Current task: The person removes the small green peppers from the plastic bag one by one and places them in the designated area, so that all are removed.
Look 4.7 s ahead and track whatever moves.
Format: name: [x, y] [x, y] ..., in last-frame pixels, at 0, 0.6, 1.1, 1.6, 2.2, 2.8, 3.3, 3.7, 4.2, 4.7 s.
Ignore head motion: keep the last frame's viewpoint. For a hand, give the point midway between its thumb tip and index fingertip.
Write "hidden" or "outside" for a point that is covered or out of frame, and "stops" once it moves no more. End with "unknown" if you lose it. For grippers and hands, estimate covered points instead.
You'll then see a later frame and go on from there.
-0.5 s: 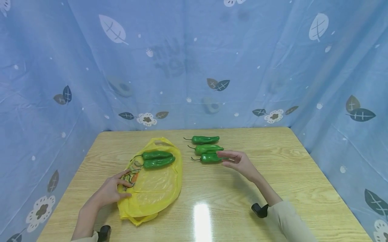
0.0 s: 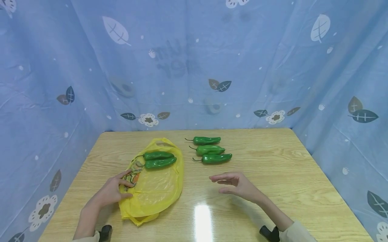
green pepper: [160, 163] [160, 163] [160, 163] [160, 163] [155, 164] [154, 168] [154, 171] [156, 163] [184, 182] [214, 204]
right hand: [217, 185] [208, 193] [186, 173] [177, 165] [165, 165] [163, 164] [158, 170] [161, 163] [190, 184] [221, 206]

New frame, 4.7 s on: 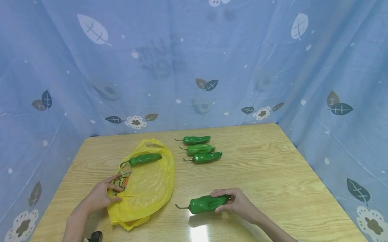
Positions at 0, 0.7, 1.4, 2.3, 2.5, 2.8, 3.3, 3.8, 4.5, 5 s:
green pepper: [207, 204] [228, 212] [221, 185] [213, 170] [212, 168] stops
right hand: [214, 205] [235, 213] [227, 186] [217, 170] [217, 168] [216, 167] [226, 165] [242, 159] [252, 177] [248, 198]

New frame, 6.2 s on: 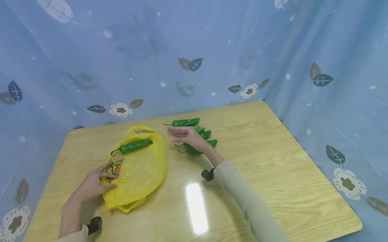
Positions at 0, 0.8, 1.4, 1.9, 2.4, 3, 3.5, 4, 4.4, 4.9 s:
green pepper: [135, 145] [135, 145] [134, 147] [133, 149] [134, 144] [159, 144] [184, 169] [209, 195] [221, 207] [215, 196]
right hand: [171, 134] [146, 138] [141, 146] [138, 148] [139, 144] [165, 144] [192, 170] [218, 196] [230, 207] [224, 196]

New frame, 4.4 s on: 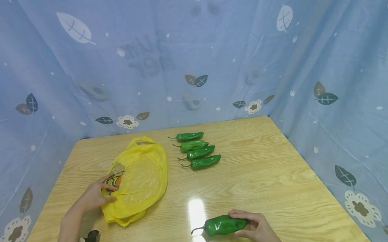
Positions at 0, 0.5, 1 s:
green pepper: [224, 225] [218, 213] [214, 191]
right hand: [234, 225] [227, 213] [221, 191]

